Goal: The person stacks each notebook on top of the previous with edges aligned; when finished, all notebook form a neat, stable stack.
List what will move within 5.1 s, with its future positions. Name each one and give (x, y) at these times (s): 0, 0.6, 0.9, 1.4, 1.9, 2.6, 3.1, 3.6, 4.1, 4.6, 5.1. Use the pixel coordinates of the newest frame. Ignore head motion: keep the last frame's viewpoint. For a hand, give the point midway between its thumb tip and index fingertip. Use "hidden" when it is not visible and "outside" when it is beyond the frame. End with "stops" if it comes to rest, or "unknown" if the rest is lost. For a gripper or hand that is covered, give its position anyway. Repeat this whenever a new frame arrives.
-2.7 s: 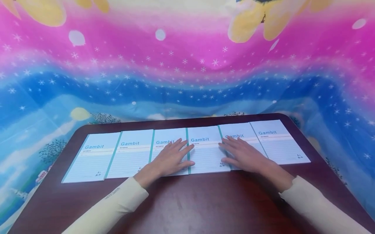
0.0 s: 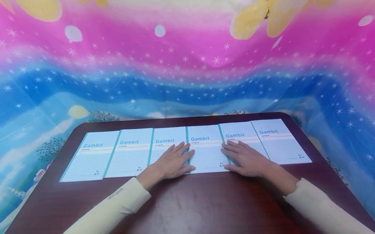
light blue Gambit notebook: (207, 148) (207, 151) (207, 153) (208, 156) stops

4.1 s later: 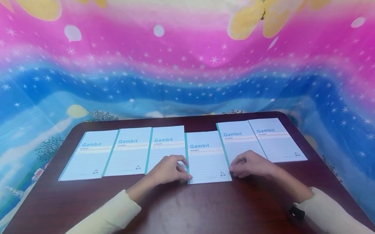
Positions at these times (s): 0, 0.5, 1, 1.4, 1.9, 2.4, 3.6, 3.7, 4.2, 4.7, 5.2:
light blue Gambit notebook: (207, 156) (207, 156) (207, 155) (207, 155) (206, 154) (206, 149) (201, 141) (200, 140) (196, 138) (190, 138) (185, 139)
left hand: (192, 173) (190, 171) (187, 168) (189, 166) (192, 164) (190, 160) (187, 153) (186, 153) (179, 150) (172, 149) (167, 150)
right hand: (232, 171) (229, 169) (226, 168) (226, 165) (227, 165) (226, 162) (225, 150) (224, 150) (218, 148) (212, 146) (206, 147)

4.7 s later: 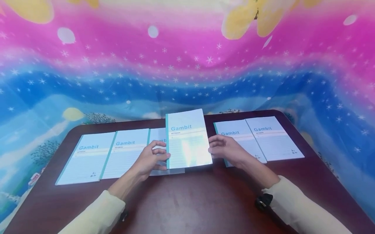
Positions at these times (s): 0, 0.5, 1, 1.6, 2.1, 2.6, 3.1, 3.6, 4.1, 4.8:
light blue Gambit notebook: (187, 138) (182, 139) (178, 139) (173, 141) (169, 144) (166, 148) stops
left hand: (170, 150) (164, 151) (160, 150) (156, 152) (152, 155) (149, 158) (148, 159) stops
right hand: (209, 146) (203, 147) (199, 147) (194, 149) (189, 152) (186, 155) stops

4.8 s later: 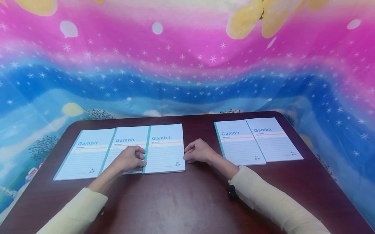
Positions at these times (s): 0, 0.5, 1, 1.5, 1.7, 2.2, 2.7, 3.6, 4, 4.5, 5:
left hand: (147, 160) (146, 160) (144, 158) (139, 157) (137, 157) (130, 156) (126, 155) (117, 157) (117, 160) (118, 162) (118, 163)
right hand: (185, 156) (185, 155) (184, 153) (175, 150) (169, 150) (158, 151) (150, 155) (139, 157) (137, 159) (139, 162) (139, 163)

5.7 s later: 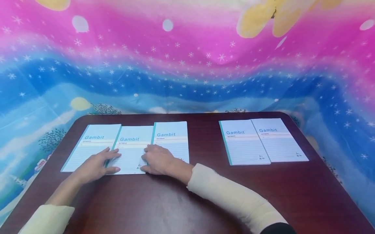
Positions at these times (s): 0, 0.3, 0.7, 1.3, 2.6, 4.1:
left hand: (122, 163) (121, 167) (120, 170) (113, 167) (106, 171) (103, 161)
right hand: (145, 166) (144, 169) (144, 172) (141, 164) (145, 174) (143, 172)

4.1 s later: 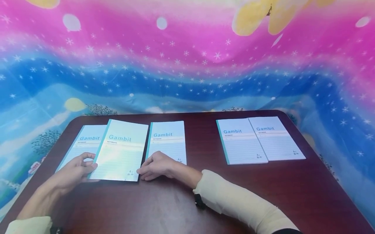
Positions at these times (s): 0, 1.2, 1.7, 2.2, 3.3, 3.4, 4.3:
light blue Gambit notebook: (120, 150) (131, 140) (141, 137) (151, 133) (164, 133) (164, 134) (166, 141)
left hand: (99, 162) (113, 154) (124, 151) (134, 147) (145, 146) (146, 146) (148, 154)
right hand: (139, 173) (152, 158) (164, 154) (174, 149) (184, 149) (184, 150) (186, 156)

